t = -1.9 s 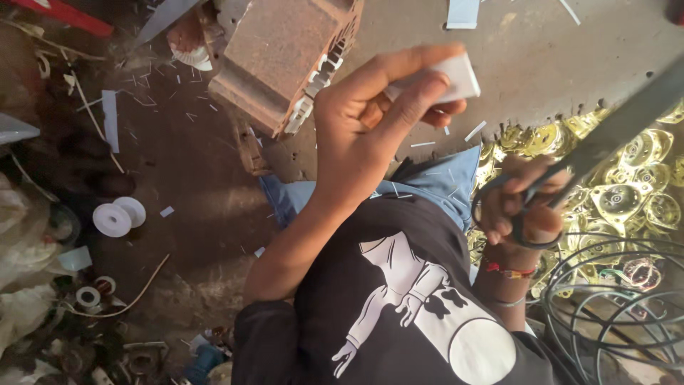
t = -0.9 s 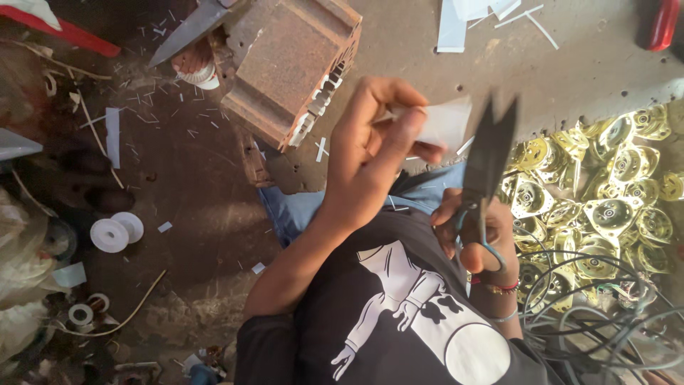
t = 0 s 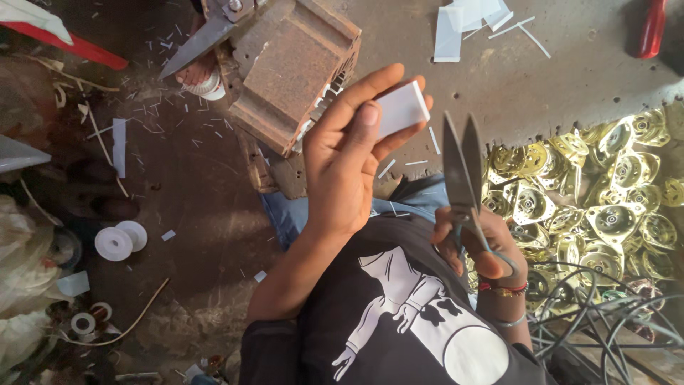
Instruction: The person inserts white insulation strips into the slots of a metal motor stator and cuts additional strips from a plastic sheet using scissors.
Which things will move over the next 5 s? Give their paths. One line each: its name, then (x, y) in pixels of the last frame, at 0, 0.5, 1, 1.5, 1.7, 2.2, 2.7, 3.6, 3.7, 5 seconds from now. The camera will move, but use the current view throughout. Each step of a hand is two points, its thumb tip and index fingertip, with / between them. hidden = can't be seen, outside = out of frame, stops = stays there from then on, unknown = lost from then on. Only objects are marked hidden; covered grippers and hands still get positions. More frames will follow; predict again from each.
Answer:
blue-handled scissors: (466, 212) (447, 215) (448, 217) (449, 217) (448, 213) (523, 158) (575, 27) stops
rusty metal motor stator: (295, 75) (295, 75) (295, 75) (295, 75) (295, 75) (295, 75) (295, 75) (295, 75) (295, 75) (310, 75)
white insulation piece: (401, 109) (412, 123) (418, 138) (428, 141) (429, 135) (430, 140) (423, 153) (403, 189) (393, 175) hidden
left hand: (376, 113)/(394, 86) (399, 128)/(420, 95) (413, 143)/(417, 122) (420, 145)/(426, 123) (421, 139)/(430, 120) (423, 134)/(433, 120) (432, 170)/(417, 174) (393, 190)/(381, 184) (386, 191)/(374, 174) (277, 53)/(288, 53)
right hand: (502, 270)/(439, 234) (480, 264)/(428, 240) (462, 269)/(428, 243) (440, 270)/(433, 242) (431, 259)/(436, 242) (475, 197)/(502, 164) (520, 130)/(519, 124) (419, 217)/(418, 180) (395, 185)/(405, 163) (350, 93)/(382, 87)

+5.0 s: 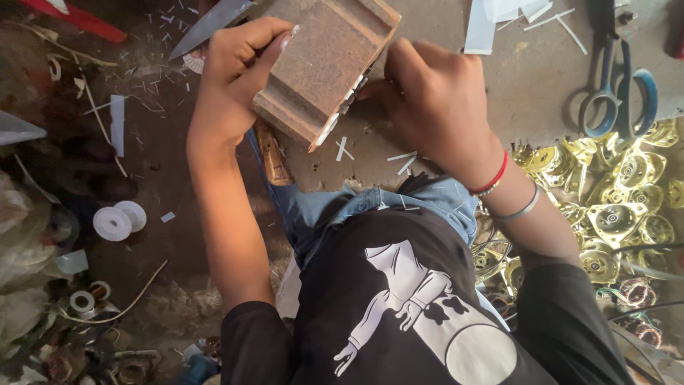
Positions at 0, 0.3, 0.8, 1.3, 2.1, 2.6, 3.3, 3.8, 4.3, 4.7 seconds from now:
blue-handled scissors: (617, 27) (617, 27) (617, 27) (625, 23) (586, 117) (583, 134) (473, 236) (454, 227) (457, 216) (516, 222)
white insulation piece: (480, 28) (480, 28) (480, 16) (424, 62) (446, 108) (455, 136) (450, 128) (422, 151) (442, 140) (453, 148)
left hand: (290, 41)/(302, 41) (302, 61)/(302, 41) (221, 55)/(213, 39) (399, 172)/(408, 158) (450, 111)/(444, 94) (443, 100)/(439, 100) (417, 140)/(418, 121) (428, 153)/(435, 126) (440, 142)/(449, 117) (443, 151)/(426, 122)
right hand: (366, 87)/(403, 82) (374, 95)/(393, 83) (485, 49)/outside (609, 91)/(633, 56) (544, 184)/(585, 145) (546, 191)/(561, 160) (489, 270)/(440, 245) (459, 274)/(436, 250) (434, 256)/(446, 240) (512, 272)/(484, 236)

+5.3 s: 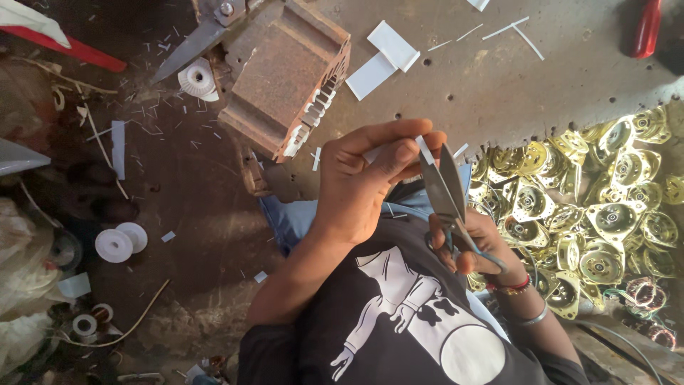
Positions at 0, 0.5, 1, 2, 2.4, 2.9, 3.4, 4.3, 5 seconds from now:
blue-handled scissors: (453, 217) (446, 218) (569, 142) (550, 39) stops
rusty metal motor stator: (285, 80) (285, 80) (285, 80) (285, 80) (285, 80) (285, 80) (285, 80) (306, 81) (303, 72)
white insulation piece: (419, 148) (416, 150) (395, 133) (407, 206) (402, 202) (394, 206) (355, 103) (349, 92) hidden
left hand: (406, 151)/(420, 128) (415, 154)/(418, 130) (397, 138)/(404, 109) (420, 210)/(424, 209) (389, 201)/(394, 189) (389, 213)/(375, 205) (207, 161)/(205, 150) (311, 61)/(308, 41) (293, 51)/(293, 41)
right hand: (471, 266)/(439, 243) (457, 270)/(436, 242) (513, 172)/(546, 138) (428, 200)/(425, 194) (427, 198)/(425, 193) (394, 226)/(401, 195) (370, 109)/(368, 99) (360, 105)/(360, 90) (390, 91)/(395, 89)

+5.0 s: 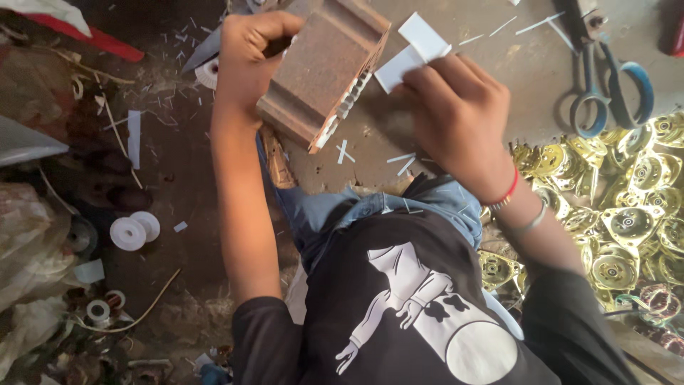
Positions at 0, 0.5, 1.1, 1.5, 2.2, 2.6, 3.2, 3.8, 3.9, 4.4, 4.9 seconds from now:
blue-handled scissors: (590, 30) (586, 35) (562, 113) (567, 121) (566, 126) (556, 148) (452, 227) (457, 228) (457, 227) (485, 231) (465, 222)
white insulation piece: (424, 37) (424, 37) (407, 25) (430, 39) (440, 52) (473, 100) (415, 139) (425, 164) (424, 165) (406, 163) (407, 141)
left hand: (314, 50)/(315, 40) (231, 178)/(217, 175) (440, 78)/(440, 55) (452, 77)/(438, 51) (448, 71)/(449, 51) (463, 96)/(454, 89) (397, 144)/(410, 117) (416, 162)/(422, 144) (419, 163)/(424, 147) (424, 152)/(414, 128) (388, 140)/(407, 117)
right hand: (410, 91)/(415, 89) (592, 126)/(594, 117) (527, 178)/(551, 154) (525, 174)/(569, 146) (518, 177)/(558, 150) (561, 212)/(512, 181) (491, 274)/(438, 250) (481, 279)/(440, 245) (477, 276)/(439, 245) (489, 288)/(458, 240) (505, 274)/(451, 242)

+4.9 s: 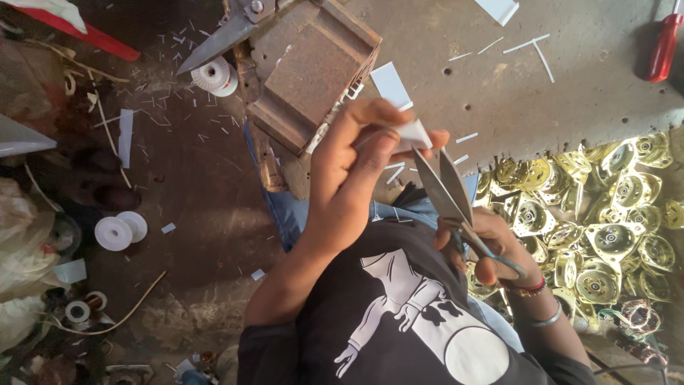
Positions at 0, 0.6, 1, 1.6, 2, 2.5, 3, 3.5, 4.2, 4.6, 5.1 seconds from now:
blue-handled scissors: (460, 221) (457, 217) (462, 216) (574, 121) (595, 37) stops
rusty metal motor stator: (314, 77) (314, 77) (314, 77) (314, 77) (314, 77) (314, 77) (314, 77) (330, 74) (327, 102) (324, 98) (315, 97)
white insulation piece: (411, 135) (419, 138) (440, 144) (431, 137) (439, 188) (432, 193) (415, 203) (432, 150) (361, 125) (356, 127) (349, 130)
left hand: (390, 136)/(410, 114) (415, 138)/(424, 118) (432, 148)/(442, 129) (426, 140)/(444, 121) (446, 204)/(453, 204) (410, 191)/(415, 180) (409, 199)/(395, 196) (283, 126)/(283, 80) (330, 75)/(316, 101) (330, 66)/(315, 98) (322, 58)/(323, 97)
right hand: (495, 274)/(443, 242) (479, 272)/(440, 244) (476, 270)/(441, 239) (521, 169)/(579, 137) (495, 192)/(490, 168) (460, 194)/(458, 185) (416, 223)/(413, 191) (422, 163)/(443, 142) (381, 129)/(379, 123) (353, 136)/(361, 119) (364, 144)/(376, 129)

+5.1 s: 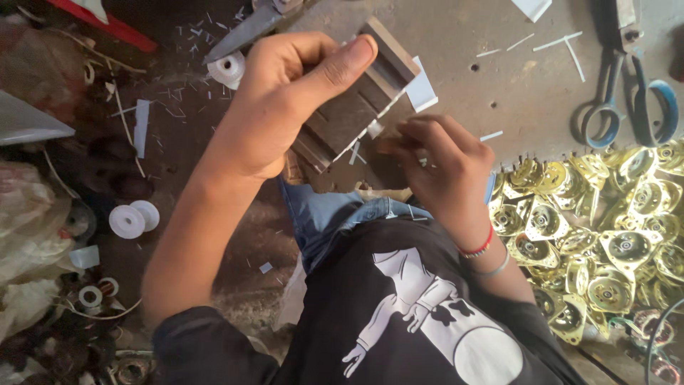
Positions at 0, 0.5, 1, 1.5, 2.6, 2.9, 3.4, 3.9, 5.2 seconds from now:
blue-handled scissors: (628, 38) (628, 38) (628, 38) (628, 38) (601, 175) (519, 223) (475, 245) (464, 235) (452, 246)
rusty metal motor stator: (353, 96) (354, 79) (355, 80) (362, 88) stops
white insulation piece: (422, 88) (422, 88) (422, 88) (422, 88) (469, 125) (451, 146) (456, 179) (461, 186) (412, 188)
left hand: (361, 56)/(356, 96) (275, 59)/(301, 99) (279, 77)/(312, 71) (257, 173)/(268, 149) (461, 144)/(482, 132) (452, 144)/(452, 134) (449, 184)/(457, 165) (452, 194)/(464, 173) (391, 192)/(413, 159)
right hand: (389, 145)/(404, 130) (373, 121)/(398, 123) (379, 137)/(397, 136) (574, 134)/(590, 134) (543, 207)/(542, 195) (552, 296)/(468, 244) (492, 291)/(445, 257) (446, 288)/(447, 255) (485, 302)/(432, 263)

